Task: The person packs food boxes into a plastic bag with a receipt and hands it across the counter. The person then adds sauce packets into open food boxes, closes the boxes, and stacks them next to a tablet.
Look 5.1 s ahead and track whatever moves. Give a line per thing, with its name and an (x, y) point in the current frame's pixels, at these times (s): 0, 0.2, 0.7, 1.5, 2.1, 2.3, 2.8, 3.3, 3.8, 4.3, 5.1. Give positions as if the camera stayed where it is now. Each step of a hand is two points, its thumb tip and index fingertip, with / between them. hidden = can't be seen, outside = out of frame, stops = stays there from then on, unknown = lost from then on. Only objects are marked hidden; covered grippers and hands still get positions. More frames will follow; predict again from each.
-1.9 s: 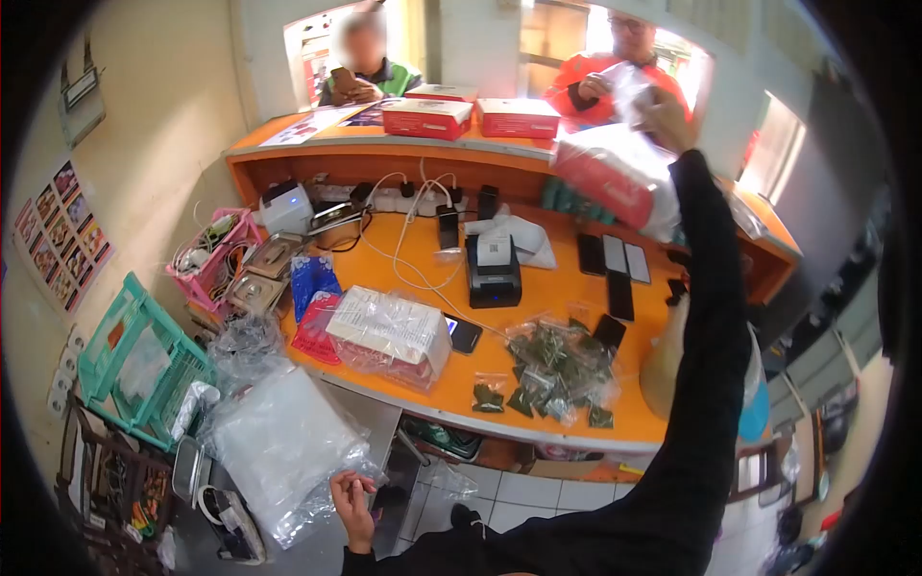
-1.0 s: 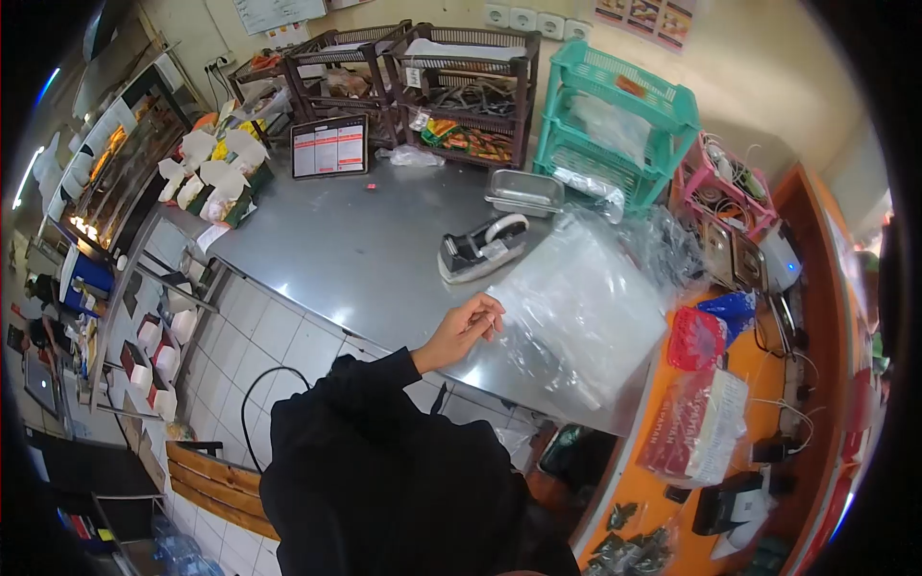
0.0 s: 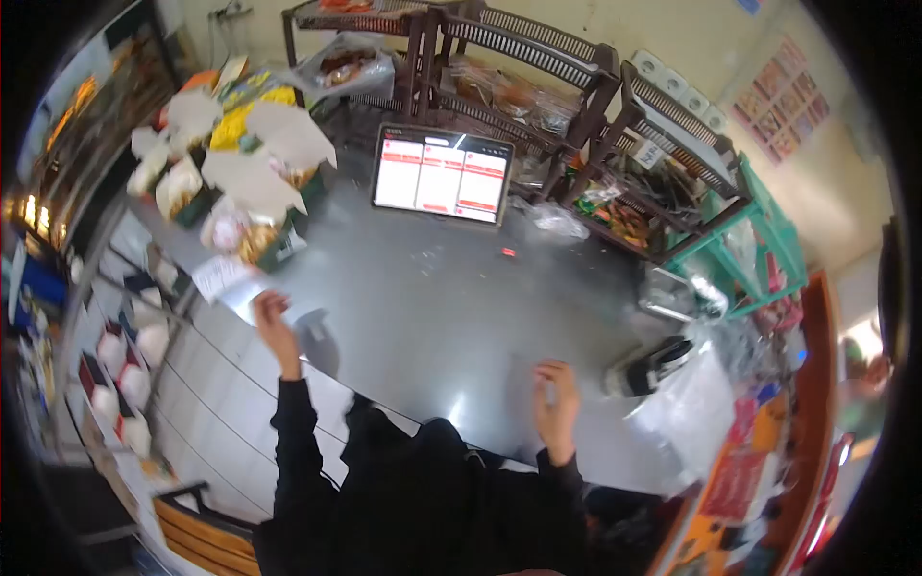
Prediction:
red food box with rice and round chicken piece: (248, 235) (248, 235) (248, 235) (229, 246) (239, 240) (239, 238) (324, 266) (549, 320) (557, 320) stops
red food box with rice and long chicken piece: (292, 176) (292, 176) (292, 176) (292, 176) (292, 176) (292, 176) (292, 176) (309, 200) (366, 268) stops
long paper receipt: (230, 284) (230, 284) (225, 286) (227, 331) (267, 322) (240, 322) (202, 211) (251, 188) (547, 179) (516, 339) (460, 336)
left hand: (272, 300)/(276, 293) (199, 280)/(191, 270) (226, 278)/(223, 263) (226, 340)/(227, 310) (250, 350)/(258, 317) (208, 352)/(222, 324) (193, 194)/(199, 178) (257, 213)/(262, 200) (480, 179)/(497, 6) (501, 358)/(527, 266) (439, 304)/(458, 275)
right hand: (545, 383)/(545, 375) (396, 336)/(394, 324) (316, 253)/(328, 238) (259, 273)/(284, 251) (279, 233)/(302, 230) (262, 240)/(295, 225) (376, 276)/(380, 269) (592, 356)/(599, 355) (621, 348)/(631, 337) (508, 388)/(523, 358) (471, 375)/(492, 348)

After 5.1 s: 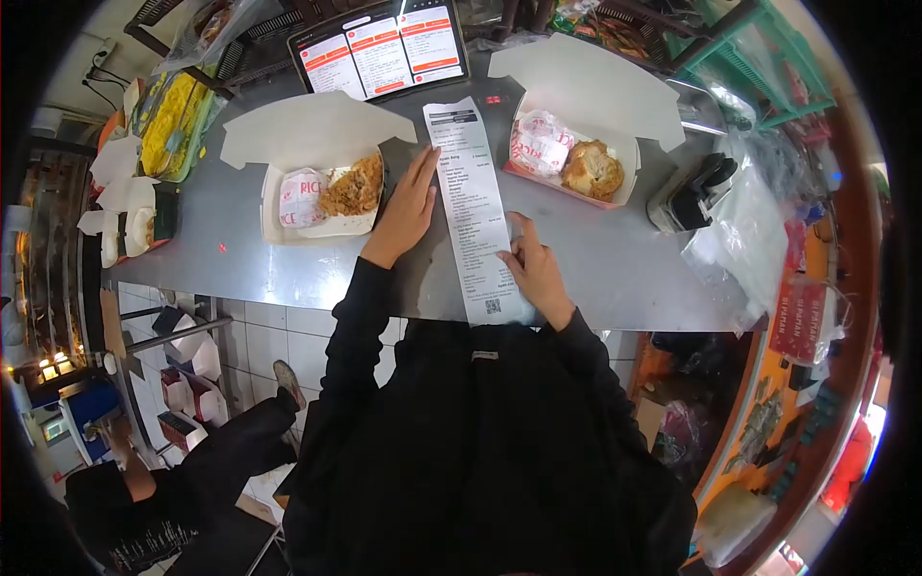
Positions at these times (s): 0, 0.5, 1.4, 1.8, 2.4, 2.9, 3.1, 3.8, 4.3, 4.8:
orange sauce packet: hidden hidden hidden hidden (765, 24) (723, 68) (680, 111) (592, 149) stops
orange sauce packet: hidden hidden hidden hidden hidden hidden hidden outside (233, 10) (255, 139)
orange sauce packet: hidden hidden hidden hidden hidden hidden hidden outside (123, 85) (145, 197)
left hand: (434, 190)/(441, 150) (454, 215)/(458, 180) (456, 211)/(451, 172) (453, 219)/(461, 183) (504, 209)/(500, 170) (255, 223)/(251, 213) (183, 167)/(181, 158) unknown
right hand: (501, 254)/(513, 216) (501, 254)/(506, 224) (503, 254)/(508, 229) (569, 202)/(568, 183) (764, 8)/(777, 16) unknown

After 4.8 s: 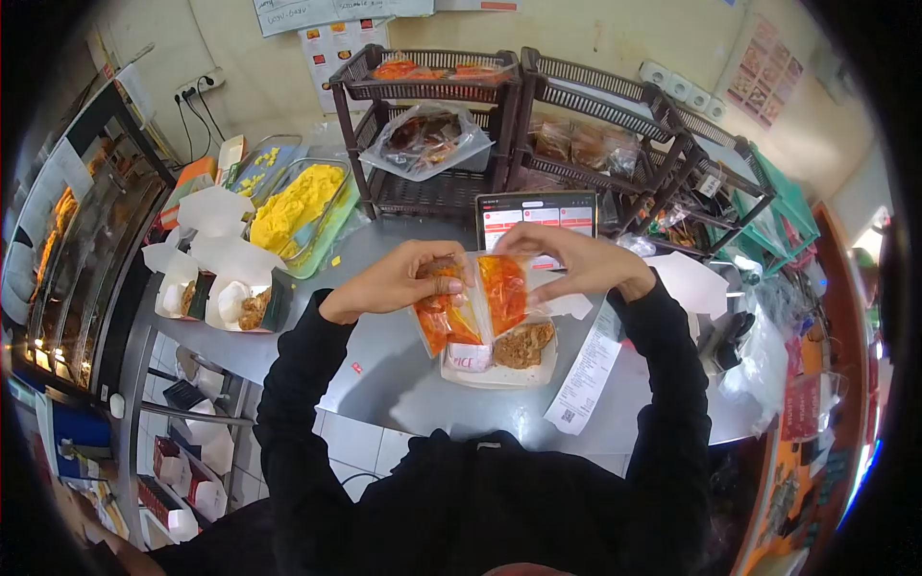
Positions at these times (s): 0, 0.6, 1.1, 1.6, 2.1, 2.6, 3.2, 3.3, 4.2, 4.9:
orange sauce packet: (503, 291) (516, 345) (515, 350) (591, 319) (496, 334) stops
orange sauce packet: (445, 307) (455, 336) (464, 339) (337, 293) (371, 21) hidden hidden hidden hidden hidden
left hand: (461, 290)/(469, 285) (480, 297)/(479, 299) (465, 282)/(473, 293) (303, 248)/(312, 255) (353, 17)/(356, 11) (562, 316)/(577, 305) (604, 449)/(617, 425) stops
right hand: (523, 293)/(500, 257) (493, 298)/(502, 293) (499, 289)/(499, 288) (606, 276)/(601, 283) (616, 358)/(624, 342) (625, 394)/(628, 385) (642, 364)/(641, 358) (644, 367)/(643, 361) (633, 381)/(632, 379) (656, 374)/(655, 368)

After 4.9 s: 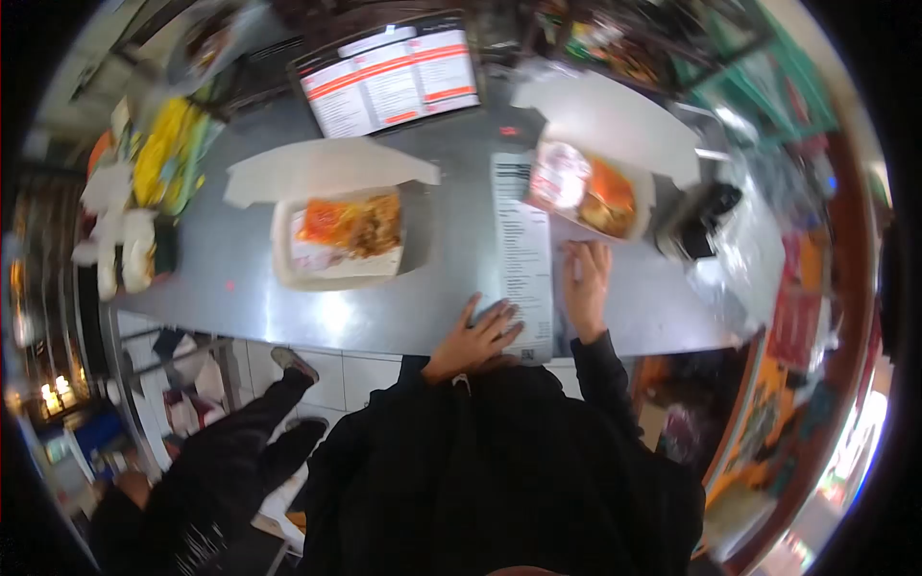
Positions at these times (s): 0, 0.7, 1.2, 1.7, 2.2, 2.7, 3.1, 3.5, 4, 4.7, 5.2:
red food box with rice and round chicken piece: (588, 190) (588, 190) (588, 190) (588, 190) (588, 190) (566, 235) (553, 237) (550, 224) (557, 227) (566, 231) (560, 237)
left hand: (508, 359)/(519, 326) (507, 359)/(516, 325) (507, 356)/(509, 328) (507, 355)/(506, 331) (493, 304)/(496, 284) (595, 147)/(585, 135) (564, 300)/(577, 218) (536, 283)/(568, 193) (527, 167)/(530, 153) (499, 239)/(510, 191) (537, 283)/(548, 224)
right hand: (570, 258)/(567, 249) (516, 243)/(515, 242) (522, 307)/(520, 300) (536, 299)/(535, 294) (588, 256)/(599, 235) (654, 224)/(667, 181) (590, 284)/(592, 219) (587, 270)/(578, 195) (642, 190)/(625, 165) (631, 243)/(634, 211) (597, 293)/(615, 234)

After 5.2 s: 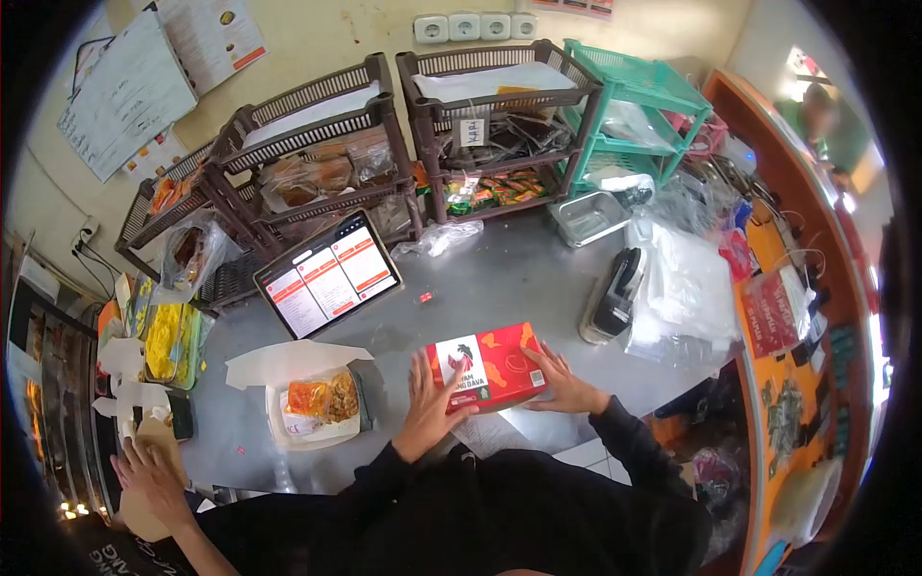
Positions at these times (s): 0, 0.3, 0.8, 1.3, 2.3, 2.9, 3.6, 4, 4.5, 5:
red food box with rice and round chicken piece: (487, 369) (482, 361) (504, 306) (515, 274) stops
red food box with rice and long chicken piece: (318, 403) (318, 403) (318, 403) (319, 409) (357, 402) (360, 423) (371, 409) (377, 381) (366, 372) (390, 391)
long paper receipt: (493, 431) (493, 431) (493, 431) (465, 371) (478, 363) stops
left hand: (472, 411)/(463, 364) (459, 398)/(477, 371) (274, 331)/(279, 307) (342, 453)/(321, 388) (309, 379)/(308, 367) (332, 450)/(313, 419) (382, 448)/(389, 416) (402, 414)/(384, 375) (401, 397)/(367, 353) (498, 316)/(531, 272)
right hand: (527, 403)/(526, 350) (522, 393)/(512, 351) (504, 349)/(494, 310) (434, 353)/(421, 326) (373, 355)/(383, 328) (411, 427)/(400, 384) (480, 389)/(481, 359) (627, 315)/(618, 318) (406, 398)/(402, 362) (628, 301)/(622, 303)

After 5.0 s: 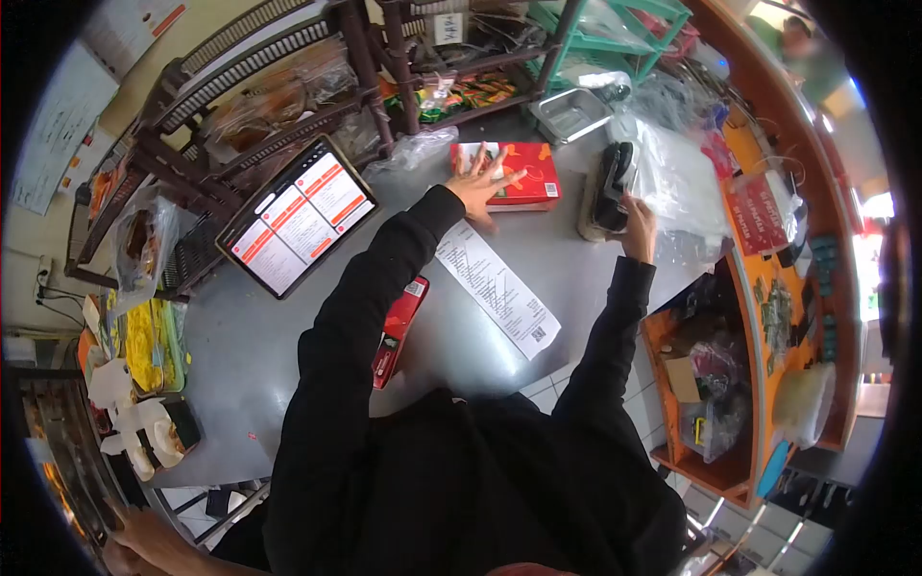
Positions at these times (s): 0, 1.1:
red food box with rice and round chicken piece: (507, 176) (424, 207)
left hand: (493, 223)/(524, 172) (439, 268)/(405, 200)

